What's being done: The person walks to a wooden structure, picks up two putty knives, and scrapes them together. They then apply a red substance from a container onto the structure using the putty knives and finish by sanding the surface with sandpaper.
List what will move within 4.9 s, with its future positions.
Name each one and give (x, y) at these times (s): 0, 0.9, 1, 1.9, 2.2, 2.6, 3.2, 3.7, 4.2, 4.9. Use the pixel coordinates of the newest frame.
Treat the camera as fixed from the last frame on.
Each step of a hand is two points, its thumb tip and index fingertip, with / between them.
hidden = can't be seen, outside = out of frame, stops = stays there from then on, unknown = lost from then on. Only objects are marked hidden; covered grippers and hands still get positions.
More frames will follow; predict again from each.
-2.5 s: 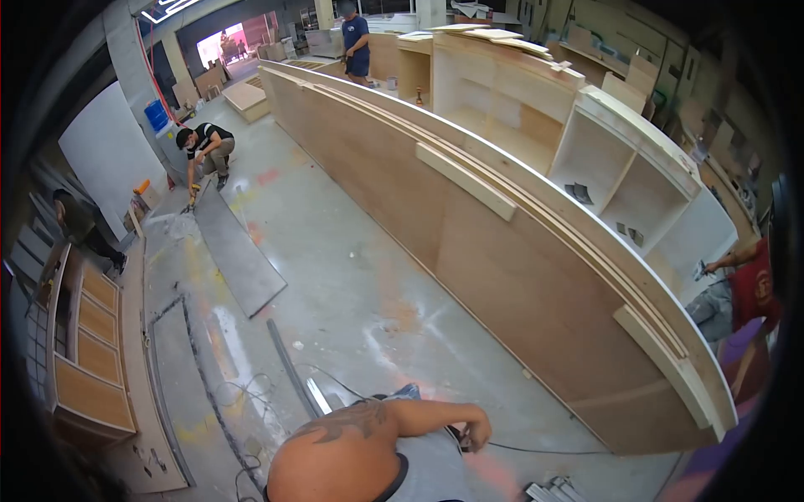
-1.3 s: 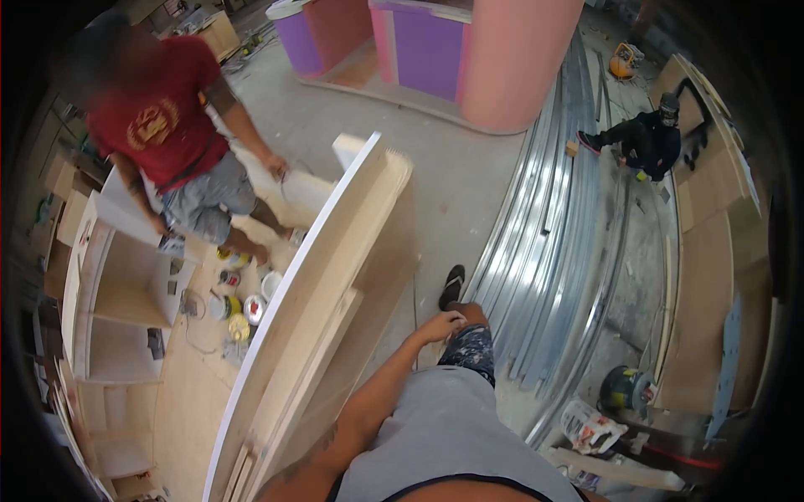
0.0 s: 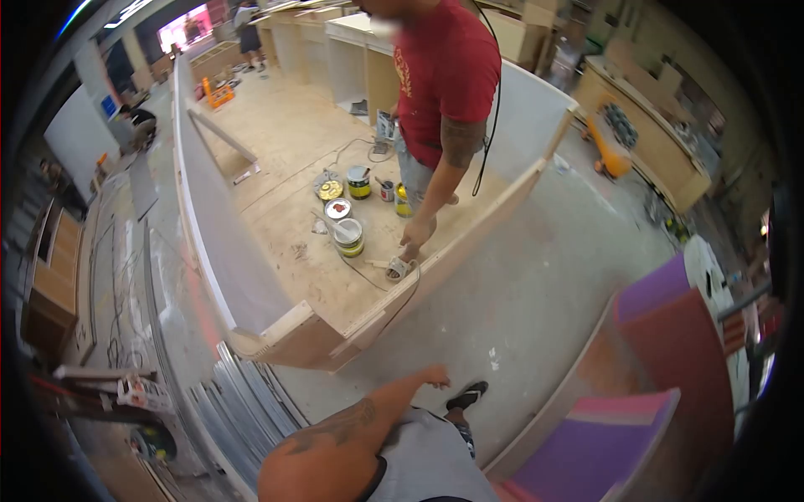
left hand: (449, 382)/(444, 382) (443, 338)/(443, 349) (442, 337)/(442, 348) (362, 271)/(357, 276) (324, 221)/(329, 223) (279, 181)/(284, 180) (285, 189)/(295, 193) (253, 137)/(258, 141) (268, 92)/(268, 95) (308, 91)/(309, 91)
right hand: (484, 466)/(487, 466) (502, 320)/(502, 322) (491, 311)/(493, 314) (490, 248)/(493, 247) (451, 235)/(451, 242) (362, 171)/(358, 177) (375, 172)/(375, 174) (264, 117)/(265, 121) (319, 123)/(320, 126) (341, 101)/(341, 104)

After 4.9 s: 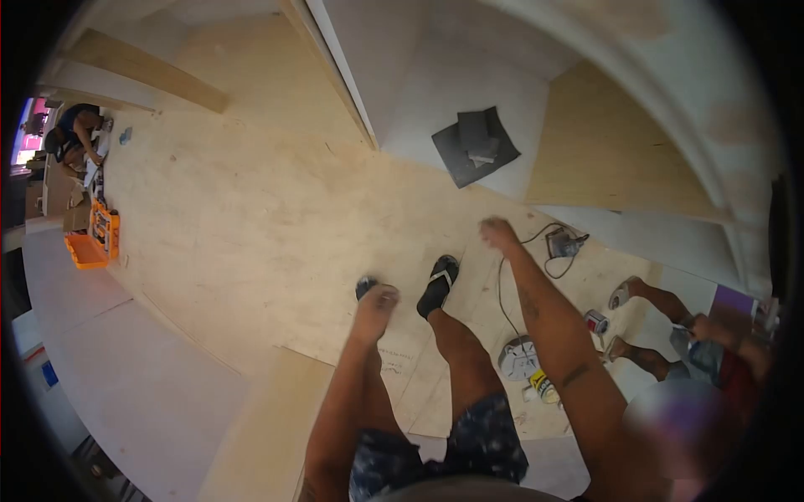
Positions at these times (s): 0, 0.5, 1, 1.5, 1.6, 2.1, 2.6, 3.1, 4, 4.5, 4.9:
large putty knife: (484, 153) (484, 153) (484, 153) (487, 152) (483, 161) (488, 167) (447, 281) (508, 477) (548, 484) outside outside
small putty knife: hidden hidden hidden (474, 145) (476, 144) (487, 141) (565, 298) outside outside outside outside
small dark sandpaper piece: (474, 129) (474, 129) (497, 122) (536, 98) stops
left hand: (394, 296)/(395, 292) (435, 303)/(433, 296) (440, 301)/(441, 297) (442, 298)/(441, 291) (443, 297)/(441, 290) (446, 276)/(445, 271) (447, 310)/(450, 297) outside outside outside outside
right hand: (480, 220)/(481, 226) (471, 154)/(490, 138) (494, 142)/(502, 129) (492, 148)/(496, 148) (488, 144)/(497, 148) (497, 147)/(496, 152) (562, 316)/(548, 313) outside outside outside outside

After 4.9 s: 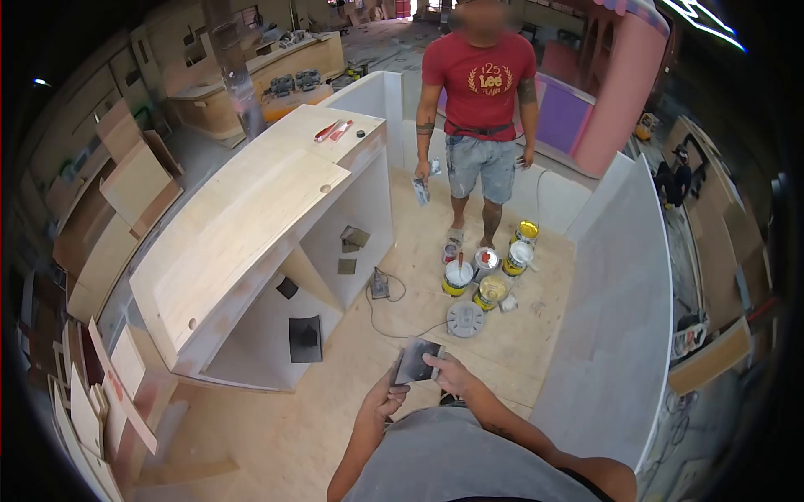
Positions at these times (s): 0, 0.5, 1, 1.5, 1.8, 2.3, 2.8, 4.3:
large putty knife: (404, 368) (381, 359) (375, 337) (399, 344) (409, 381) (386, 356) (363, 359) (380, 375)
small putty knife: (421, 359) (414, 355) (422, 348) (432, 343) (425, 349) (416, 344) (398, 367) hidden
left hand: (394, 365)/(401, 366) (368, 357)/(389, 347) (378, 344)/(375, 332) (409, 357)/(411, 348) (410, 368)/(414, 365) (395, 366)/(403, 364) (357, 359)/(363, 355) (373, 374)/(379, 365)
right hand: (425, 354)/(414, 347) (419, 347)/(410, 346) (429, 344)/(424, 345) (438, 336)/(434, 339) (429, 341)/(426, 344) (424, 337)/(423, 338) (406, 368)/(399, 361) (407, 372)/(401, 352)

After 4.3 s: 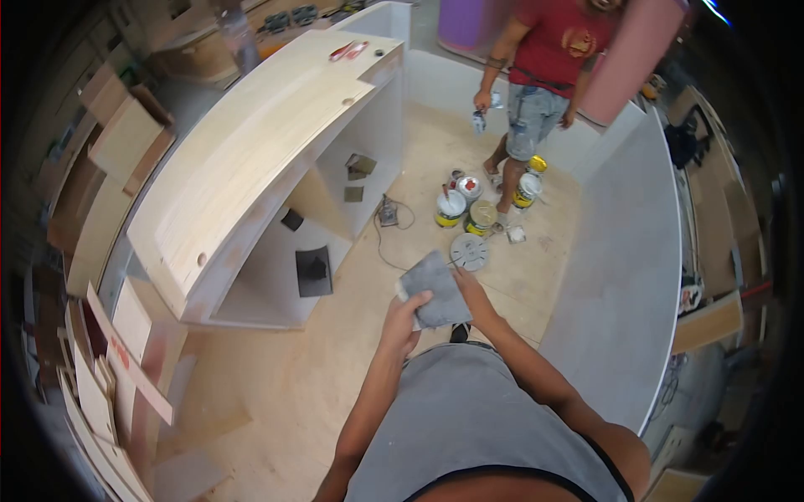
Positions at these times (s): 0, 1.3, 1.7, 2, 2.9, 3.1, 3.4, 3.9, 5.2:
large putty knife: (433, 290) (481, 209) (488, 179) (467, 152) (434, 108) (465, 110) (511, 126) (545, 165) (447, 179)
small putty knife: hidden (528, 225) (497, 185) (472, 153) (457, 101) (482, 105) (507, 112) (544, 125) (479, 163)
left hand: (425, 289)/(428, 280) (485, 219)/(482, 214) (488, 169)/(495, 177) (462, 134)/(474, 147) (426, 97)/(436, 101) (453, 100)/(459, 103) (497, 115)/(500, 119) (545, 155)/(539, 164) (447, 164)/(452, 169)
right hand: (451, 290)/(444, 267) (536, 232)/(535, 232) (500, 196)/(497, 183) (469, 154)/(467, 147) (462, 95)/(457, 102) (480, 103)/(477, 112) (520, 151)/(515, 149) (547, 123)/(544, 130) (481, 160)/(474, 161)

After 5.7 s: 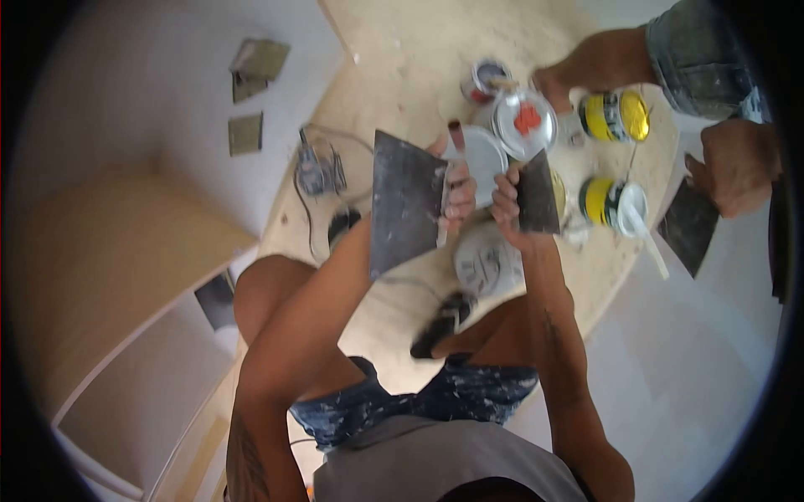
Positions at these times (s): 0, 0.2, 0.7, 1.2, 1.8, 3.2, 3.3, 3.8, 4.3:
large putty knife: (407, 205) (401, 190) (382, 249) (387, 269) (395, 271) (388, 308) (392, 312) (396, 319) (424, 314)
small putty knife: (538, 195) (522, 173) (470, 270) (464, 278) (513, 282) (545, 150) (545, 151) (571, 211) (566, 195)
metal can lid with red paste: (525, 120) (525, 120) (525, 120) (525, 120) (525, 120) (525, 120) (527, 124) (553, 180) (543, 232)
left hand: (444, 136)/(449, 176) (430, 115)/(441, 156) (406, 139)/(407, 203) (412, 156)/(414, 223) (429, 171)/(422, 224) (441, 259)/(404, 258) (447, 267)/(413, 261) (452, 277)/(422, 270) (473, 274)/(431, 263)
right hand: (527, 163)/(515, 171) (529, 143)/(511, 162) (476, 231)/(489, 227) (478, 238)/(497, 241) (530, 238)/(523, 246) (555, 127)/(557, 130) (556, 127)/(560, 128) (579, 178)/(580, 177) (579, 173)/(584, 180)

